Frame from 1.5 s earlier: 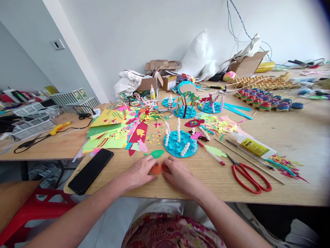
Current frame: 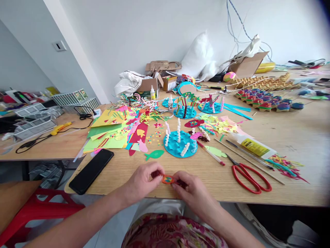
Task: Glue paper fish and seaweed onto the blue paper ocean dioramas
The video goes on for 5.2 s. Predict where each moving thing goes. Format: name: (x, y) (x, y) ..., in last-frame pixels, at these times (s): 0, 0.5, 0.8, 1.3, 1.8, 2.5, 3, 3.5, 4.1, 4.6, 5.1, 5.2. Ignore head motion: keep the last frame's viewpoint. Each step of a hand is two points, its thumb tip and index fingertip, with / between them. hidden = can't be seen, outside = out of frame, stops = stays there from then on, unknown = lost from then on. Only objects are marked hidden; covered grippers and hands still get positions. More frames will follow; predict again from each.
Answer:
orange paper fish: (168, 180) (181, 163) (185, 157) (183, 166) (182, 161) (184, 158) (182, 151) (179, 139) (179, 141) (181, 143) (179, 148) (177, 147)
large glue bottle with yellow label: (254, 146) (254, 146) (254, 146) (254, 146) (254, 146) (254, 146) (254, 146) (254, 146) (256, 143) (234, 166) (215, 179) (218, 181)
left hand: (160, 177)/(164, 178) (177, 159)/(175, 159) (175, 154)/(180, 147) (189, 154)/(186, 154) (185, 160)/(186, 156) (182, 155)/(186, 154) (178, 150)/(181, 152) (177, 141)/(178, 141) (179, 142)/(178, 142) (183, 143)/(180, 143) (181, 148)/(183, 146) (177, 148)/(180, 147)
right hand: (173, 185)/(173, 189) (182, 168)/(185, 173) (191, 161)/(192, 167) (188, 166)/(186, 167) (187, 164)/(184, 164) (190, 154)/(189, 155) (196, 156)/(194, 156) (249, 152)/(246, 149) (256, 146)/(259, 141) (230, 174)/(230, 158) (218, 184)/(205, 172) (219, 187)/(205, 175)

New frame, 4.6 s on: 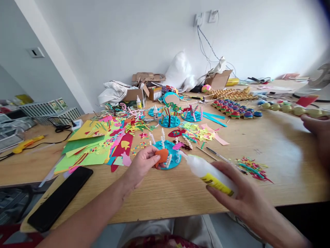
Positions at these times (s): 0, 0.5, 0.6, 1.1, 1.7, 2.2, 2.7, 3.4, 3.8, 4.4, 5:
orange paper fish: (162, 156) (159, 162) (158, 162) (143, 165) (160, 167) (135, 154) (140, 155) (153, 158) (157, 161) stops
large glue bottle with yellow label: (211, 176) (192, 194) (196, 197) (194, 196) (185, 185) (190, 184) (227, 182) (176, 192) (188, 188) stops
left hand: (164, 156)/(162, 156) (161, 162)/(164, 160) (157, 162)/(160, 162) (137, 166)/(145, 160) (149, 170)/(157, 163) (138, 156)/(138, 155) (143, 157)/(140, 154) (155, 160)/(157, 157) (160, 163)/(159, 159) (160, 166)/(160, 160) (156, 163)/(157, 160)
right hand: (209, 185)/(208, 168) (198, 197)/(187, 184) (199, 201)/(187, 188) (194, 207)/(186, 186) (187, 188)/(171, 172) (189, 199)/(181, 170) (217, 188)/(213, 162) (179, 192)/(175, 183) (188, 194)/(188, 174) (188, 189)/(191, 173) (189, 189)/(191, 177)

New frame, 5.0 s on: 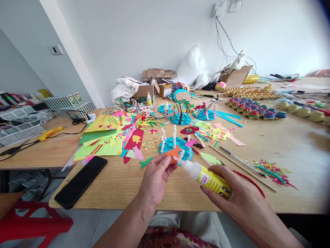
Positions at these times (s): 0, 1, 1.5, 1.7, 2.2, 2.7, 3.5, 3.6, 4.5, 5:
orange paper fish: (173, 155) (176, 159) (177, 157) (176, 157) (176, 160) (175, 163) (176, 165) (176, 165) stops
left hand: (172, 157)/(172, 154) (174, 159)/(176, 159) (171, 156)/(175, 156) (175, 158)/(176, 159) (176, 160)/(173, 161) (175, 162)/(172, 163) (175, 163)/(174, 163) (176, 165)/(174, 163) (175, 167)/(173, 165) (174, 167)/(173, 165)
right hand: (204, 185)/(206, 174) (206, 185)/(206, 174) (203, 187)/(206, 171) (202, 187)/(203, 173) (204, 187)/(208, 182) (204, 188)/(204, 170) (204, 190)/(205, 174) stops

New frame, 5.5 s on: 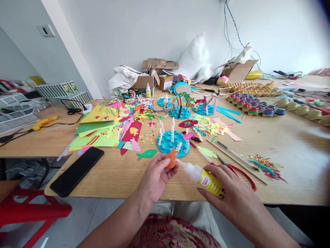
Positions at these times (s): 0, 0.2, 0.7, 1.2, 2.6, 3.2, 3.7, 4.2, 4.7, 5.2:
orange paper fish: (171, 160) (172, 160) (172, 159) (169, 158) (174, 158) (172, 159) (168, 157) (167, 157) (165, 155) (170, 157)
large glue bottle with yellow label: (205, 180) (206, 179) (207, 177) (212, 177) (204, 177) (208, 179) (213, 180) (212, 184) (223, 183) (212, 181)
left hand: (172, 160)/(171, 158) (172, 159)/(171, 157) (172, 158)/(171, 157) (169, 157)/(166, 156) (175, 159)/(173, 158) (172, 159)/(171, 158) (170, 157)/(167, 156) (168, 156)/(166, 156) (166, 153)/(163, 153) (170, 157)/(169, 154)
right hand: (202, 185)/(202, 172) (202, 184)/(205, 171) (202, 182)/(202, 168) (205, 182)/(210, 166) (200, 183)/(206, 175) (203, 184)/(203, 172) (206, 185)/(207, 172) (206, 190)/(205, 175) (216, 191)/(217, 172) (206, 187)/(206, 171)

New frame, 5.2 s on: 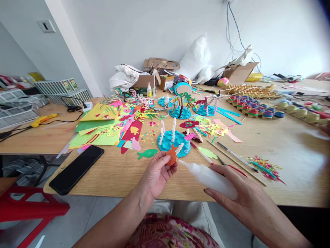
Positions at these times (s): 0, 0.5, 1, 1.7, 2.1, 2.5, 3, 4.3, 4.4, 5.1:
orange paper fish: (171, 157) (172, 158) (167, 158) (180, 154) (187, 168) (200, 176) (202, 175) (188, 152) (188, 152) (188, 157)
large glue bottle with yellow label: (213, 181) (222, 179) (242, 147) (243, 152) stops
left hand: (171, 157)/(170, 154) (172, 158)/(170, 156) (168, 158)/(165, 155) (175, 154)/(179, 153) (182, 170)/(186, 163) (177, 175)/(184, 169) (184, 174)/(195, 176) (172, 148)/(174, 145) (174, 148)/(175, 146) (173, 156)/(178, 154)
right hand: (207, 188)/(207, 171) (214, 186)/(216, 169) (238, 147)/(243, 147) (201, 162)/(197, 150) (204, 174)/(194, 173) (225, 187)/(214, 182) (220, 183)/(215, 182) (201, 156)/(199, 161) (200, 155)/(198, 160) (205, 164)/(198, 162)

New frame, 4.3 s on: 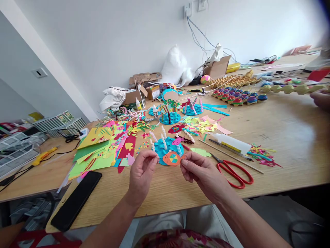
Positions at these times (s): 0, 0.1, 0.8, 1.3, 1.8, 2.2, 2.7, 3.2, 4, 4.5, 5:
orange paper fish: (172, 159) (171, 160) (172, 165) (171, 165) (165, 162) (162, 162) (160, 160) (160, 155) (167, 151) (167, 150) (159, 147)
left hand: (156, 159)/(157, 156) (158, 159)/(159, 157) (160, 166)/(163, 164) (165, 165)/(165, 165) (160, 160)/(158, 157) (161, 165)/(156, 161) (162, 166)/(161, 160) (156, 157)/(160, 154) (164, 150)/(169, 151) (162, 151)/(169, 150) (155, 149)/(159, 143)
right hand: (182, 161)/(184, 166) (181, 160)/(183, 165) (188, 168)/(181, 167) (181, 167)/(178, 169) (173, 169)/(170, 170) (168, 167)/(167, 170) (163, 170)/(162, 173) (175, 160)/(174, 158) (169, 155)/(167, 158) (168, 155)/(166, 158) (168, 160)/(167, 161)

